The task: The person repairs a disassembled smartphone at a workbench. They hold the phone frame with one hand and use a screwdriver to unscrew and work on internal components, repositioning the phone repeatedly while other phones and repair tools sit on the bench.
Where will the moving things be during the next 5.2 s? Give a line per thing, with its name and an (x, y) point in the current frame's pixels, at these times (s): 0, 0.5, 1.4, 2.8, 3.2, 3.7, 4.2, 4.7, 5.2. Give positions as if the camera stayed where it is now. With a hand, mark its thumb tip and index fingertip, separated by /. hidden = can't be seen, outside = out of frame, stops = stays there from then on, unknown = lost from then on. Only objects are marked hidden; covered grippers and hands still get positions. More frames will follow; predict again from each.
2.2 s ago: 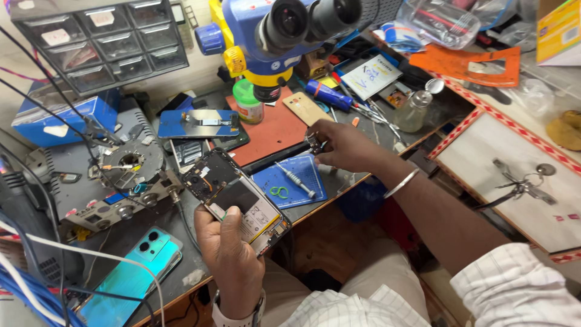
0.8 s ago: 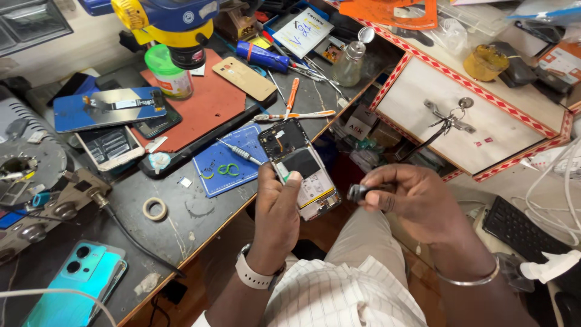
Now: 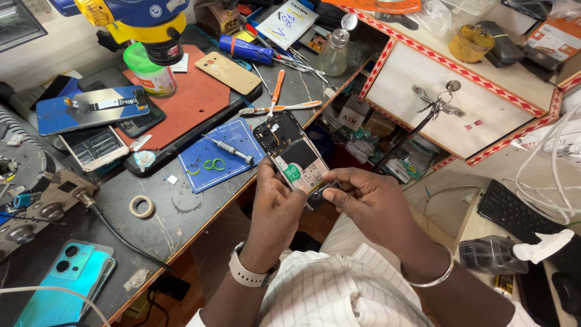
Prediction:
disassembled smartphone: (293, 158) (296, 149) (298, 148) (291, 147) (121, 170) (138, 195) (140, 213) (155, 213) (165, 213)
small black speaker module: (320, 193) (323, 186) (317, 182) (305, 177) (180, 192) hidden hidden hidden hidden
silver precision screwdriver: (230, 150) (230, 150) (230, 150) (230, 150) (225, 158) (238, 141) (249, 166) (252, 182) (240, 210)
left hand: (305, 189)/(290, 150) (307, 189)/(290, 137) (310, 192)/(284, 128) (304, 184)/(261, 131) (159, 195)/(159, 178) (173, 218)/(174, 204) (174, 236)/(179, 221) (199, 233)/(190, 221) (211, 234)/(203, 226)
right hand: (325, 194)/(324, 176) (334, 191)/(332, 161) (332, 176)/(337, 167) (332, 172)/(327, 155) (242, 165)/(252, 151) (258, 145)/(258, 137) (254, 155)/(258, 136) (265, 167)/(262, 147) (254, 190)/(251, 168)

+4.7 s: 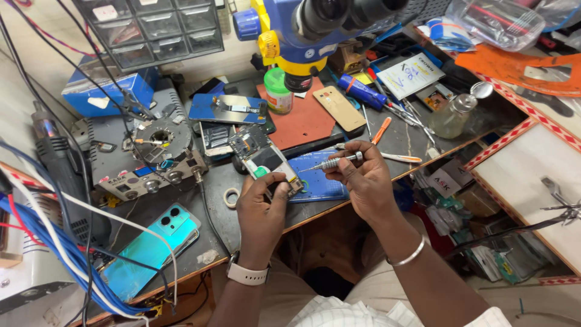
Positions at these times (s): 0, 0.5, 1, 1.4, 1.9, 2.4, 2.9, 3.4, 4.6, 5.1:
disassembled smartphone: (265, 162) (271, 164) (270, 162) (267, 162) (267, 160) (261, 158) (261, 159) (259, 159) (252, 162) (252, 163)
small black speaker module: hidden hidden hidden (282, 186) (281, 185) (277, 183) (277, 183) (277, 183) (270, 185) (270, 186)
silver precision screwdriver: (334, 163) (322, 173) (321, 174) (321, 184) (317, 185) (311, 179) (310, 178) (307, 177) (324, 161) (325, 161)
left hand: (285, 186)/(282, 176) (292, 190)/(288, 183) (291, 191)/(285, 179) (284, 196)/(278, 168) (283, 195)/(277, 167) (278, 195)/(270, 165) (277, 195)/(270, 163) (278, 193)/(270, 162) (273, 195)/(265, 167) (273, 195)/(266, 168)
right hand: (344, 162)/(347, 148) (331, 173)/(335, 158) (328, 175)/(333, 156) (327, 187)/(332, 171) (312, 188)/(320, 171) (299, 188)/(306, 168) (298, 187)/(304, 160) (296, 188)/(305, 157) (319, 166)/(328, 144) (320, 166)/(328, 145)

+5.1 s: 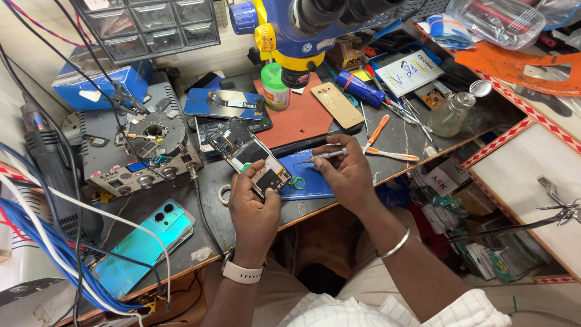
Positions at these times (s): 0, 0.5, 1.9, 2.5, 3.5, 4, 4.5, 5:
disassembled smartphone: (250, 157) (249, 159) (266, 160) stops
small black speaker module: (268, 181) (268, 182) hidden (279, 184) stops
silver precision screwdriver: (323, 156) (325, 160) (319, 175) (324, 185) (316, 180) (314, 180) (334, 164) (342, 147)
left hand: (271, 190)/(264, 163) (271, 191)/(265, 164) (287, 188)/(282, 183) (277, 196)/(277, 167) (276, 194)/(275, 164) stops
right hand: (318, 162)/(327, 140) (317, 166)/(326, 146) (316, 182)/(326, 159) (319, 192)/(327, 171) (306, 190)/(316, 166) (305, 190)/(313, 162) (329, 172)/(343, 142) (337, 151)/(340, 140)

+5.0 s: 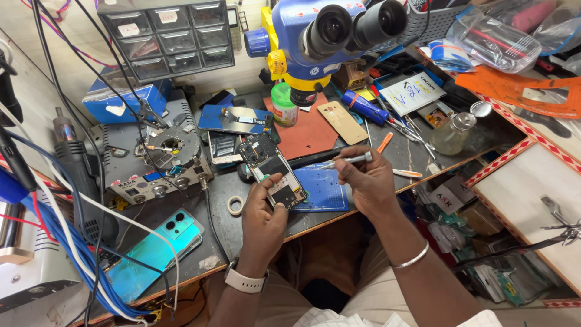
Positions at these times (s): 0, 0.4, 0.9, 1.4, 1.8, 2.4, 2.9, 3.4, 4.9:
silver precision screwdriver: (347, 161) (349, 160) (338, 164) (336, 173) (342, 178) (318, 190) stops
right hand: (342, 164)/(345, 155) (346, 158)/(342, 157) (323, 169)/(325, 172) (335, 165)/(330, 178) (335, 186)/(348, 159) (315, 197)/(325, 180) (312, 199)/(319, 183) (304, 203)/(316, 183) (310, 199)/(317, 177)

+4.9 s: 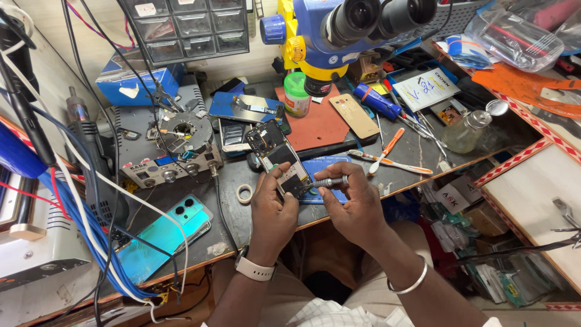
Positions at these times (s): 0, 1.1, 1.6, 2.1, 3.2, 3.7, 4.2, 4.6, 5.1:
disassembled smartphone: (279, 159) (276, 159) (277, 153) (279, 173) (254, 192) (336, 209) (320, 213) (343, 260) (300, 233)
small black speaker module: (292, 183) (291, 184) hidden hidden (269, 221) (345, 243) (336, 249) outside (313, 294)
silver precision screwdriver: (327, 183) (324, 181) hidden hidden (373, 193) (369, 181) (400, 195) (217, 241) (207, 230)
left hand: (289, 193)/(289, 165) (286, 195)/(286, 164) (290, 188)/(286, 161) (291, 193)/(285, 172) (264, 226)/(256, 199) (337, 251)/(341, 218) (335, 258)/(334, 218) outside/(348, 281) (308, 317)/(303, 267)
right hand: (321, 190)/(330, 169) (318, 187)/(331, 160) (346, 138)/(342, 138) (328, 163)/(326, 167) (350, 184)/(353, 172) (354, 169)/(356, 157) (381, 163)/(368, 166) (203, 252)/(196, 220) (202, 240)/(192, 211)

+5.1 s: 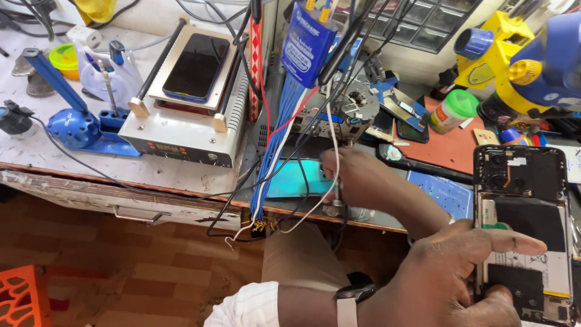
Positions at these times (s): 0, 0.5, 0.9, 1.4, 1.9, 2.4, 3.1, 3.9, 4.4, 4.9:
disassembled smartphone: (524, 234) (529, 249) (524, 250) (517, 245) (515, 232) (456, 178) (499, 255) (495, 265) (497, 273) (508, 304)
small black speaker module: (516, 283) (522, 295) (517, 294) (513, 289) (503, 278) (448, 216) (494, 288) (485, 295) (481, 300) (482, 325)
silver precision screwdriver: (338, 193) (351, 205) (366, 203) (433, 176) (345, 233) (570, 302) outside outside outside outside
shiny turquoise phone back cover: (295, 178) (308, 179) (321, 184) (408, 145) (398, 143) stops
hollow turquoise phone rim frame: (308, 191) (308, 191) (308, 191) (308, 191) (304, 183) (501, 226) (503, 257) (496, 266) (498, 275) (509, 306)
left hand: (499, 298)/(515, 260) (510, 306)/(534, 269) (502, 304)/(532, 266) (502, 295)/(528, 265) (487, 289)/(504, 212) (442, 220)/(445, 163) (487, 260)/(494, 242) (473, 252)/(495, 248) (479, 261)/(502, 260) (493, 288)/(515, 291)
right hand: (329, 198)/(333, 171) (331, 210)/(345, 178) (347, 211)/(351, 167) (401, 180)/(430, 163) (343, 213)/(344, 208) (536, 266)/(554, 275) (533, 302)/(542, 318) (498, 308)/outside (530, 320)/outside (553, 293)/(572, 312)

